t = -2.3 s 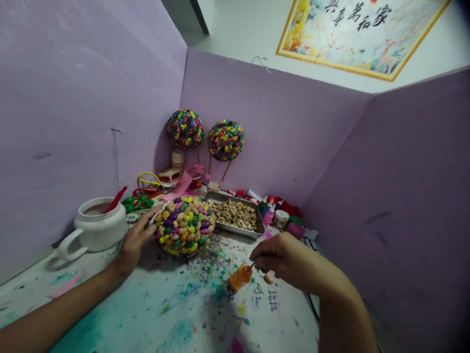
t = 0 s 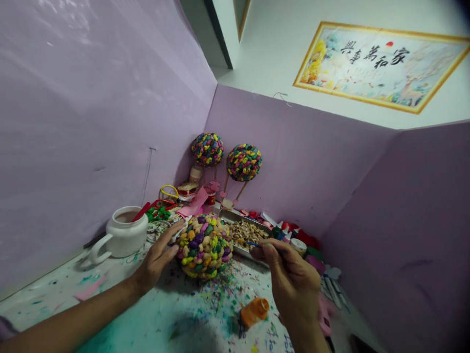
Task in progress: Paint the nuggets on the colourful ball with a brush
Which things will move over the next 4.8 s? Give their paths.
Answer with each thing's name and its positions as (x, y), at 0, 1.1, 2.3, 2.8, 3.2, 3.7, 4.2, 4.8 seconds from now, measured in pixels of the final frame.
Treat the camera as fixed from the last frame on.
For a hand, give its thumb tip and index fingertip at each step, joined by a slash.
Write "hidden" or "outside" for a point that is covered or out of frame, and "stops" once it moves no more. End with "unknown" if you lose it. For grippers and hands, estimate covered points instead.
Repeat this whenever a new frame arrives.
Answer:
thin blue paintbrush: (248, 244) (248, 249) (251, 247) (252, 246) (258, 248) stops
right hand: (265, 244)/(258, 247) (261, 248)/(253, 253) (266, 246)/(259, 253) (268, 246)/(262, 252) (277, 246)/(270, 253) (272, 245)/(267, 253) (270, 247)/(264, 255) (268, 243)/(263, 250)

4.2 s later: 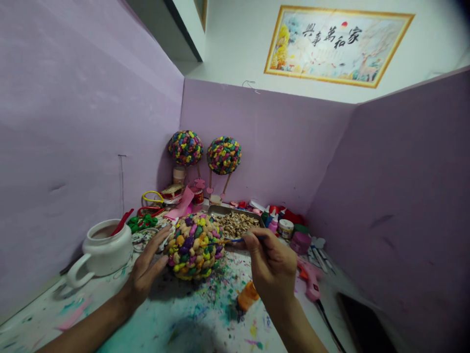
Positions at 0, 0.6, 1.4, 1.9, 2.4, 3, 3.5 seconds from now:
thin blue paintbrush: (236, 240) (235, 239) (238, 231) (244, 227) (245, 226) (241, 229) (236, 229)
right hand: (247, 233)/(243, 242) (246, 230)/(242, 237) (248, 216)/(249, 229) (254, 214)/(255, 229) (256, 215)/(255, 225) (250, 218)/(253, 225) (248, 221)/(249, 224)

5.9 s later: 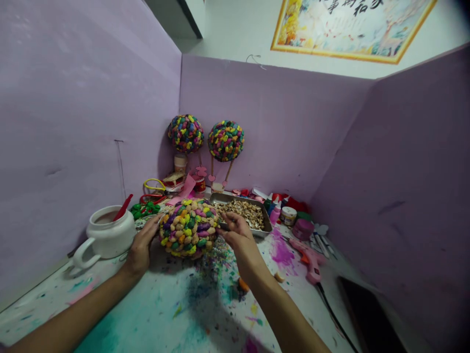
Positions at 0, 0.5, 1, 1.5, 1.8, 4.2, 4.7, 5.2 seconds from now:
thin blue paintbrush: (224, 227) (223, 227) (222, 228) (241, 214) (299, 227) (313, 238) (296, 243) (296, 238)
small orange paint bottle: (242, 284) (242, 284) (242, 284) (242, 284) (242, 284) (283, 243) (279, 255) (279, 257)
left hand: (159, 221)/(164, 215) (163, 224)/(171, 218) (152, 226)/(161, 219) (158, 235)/(168, 221) (160, 236)/(168, 221) unknown
right hand: (222, 233)/(224, 215) (224, 237)/(226, 216) (220, 241)/(223, 221) (250, 210)/(250, 207) (340, 215)/(320, 218) (288, 239)/(288, 235) (282, 244)/(280, 244) (293, 233)/(294, 229)

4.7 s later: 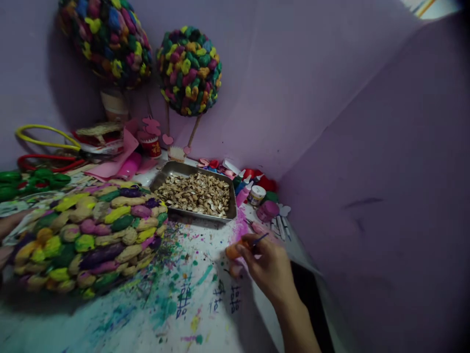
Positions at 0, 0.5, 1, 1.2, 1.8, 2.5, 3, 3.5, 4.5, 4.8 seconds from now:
thin blue paintbrush: (258, 240) (260, 239) (255, 245) (256, 242) (257, 244) (215, 250) (201, 270) (189, 266) (183, 264) (180, 260)
small orange paint bottle: (236, 250) (237, 264) stops
right hand: (242, 242)/(241, 239) (259, 236)/(261, 225) (259, 233)/(254, 242) (260, 230)/(255, 240) (261, 233)/(256, 239) (283, 262)/(261, 251) (260, 290)/(238, 267) (240, 277)/(225, 258) (234, 271)/(215, 255) (229, 272)/(213, 256)

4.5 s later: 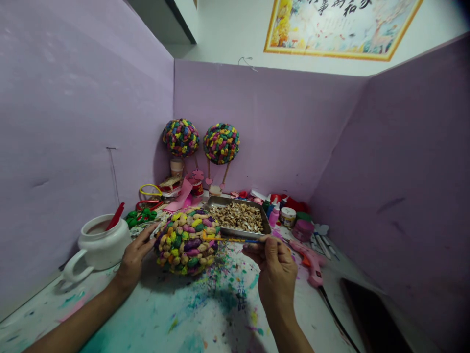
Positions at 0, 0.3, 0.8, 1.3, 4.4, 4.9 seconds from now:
thin blue paintbrush: (242, 241) (240, 238) (239, 239) (243, 241) (246, 251) (244, 245)
right hand: (272, 236)/(260, 241) (269, 236)/(259, 241) (268, 237)/(258, 242) (270, 237)/(260, 242) (269, 256)/(256, 258) (263, 251)/(249, 251)

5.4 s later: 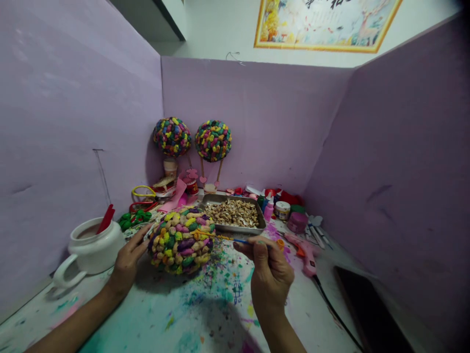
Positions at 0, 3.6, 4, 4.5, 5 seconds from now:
thin blue paintbrush: (232, 239) (228, 239) (237, 240) (241, 244) (237, 249)
right hand: (256, 239)/(245, 243) (248, 235)/(243, 240) (262, 239)/(253, 241) (270, 243)/(260, 247) (268, 248)/(260, 251)

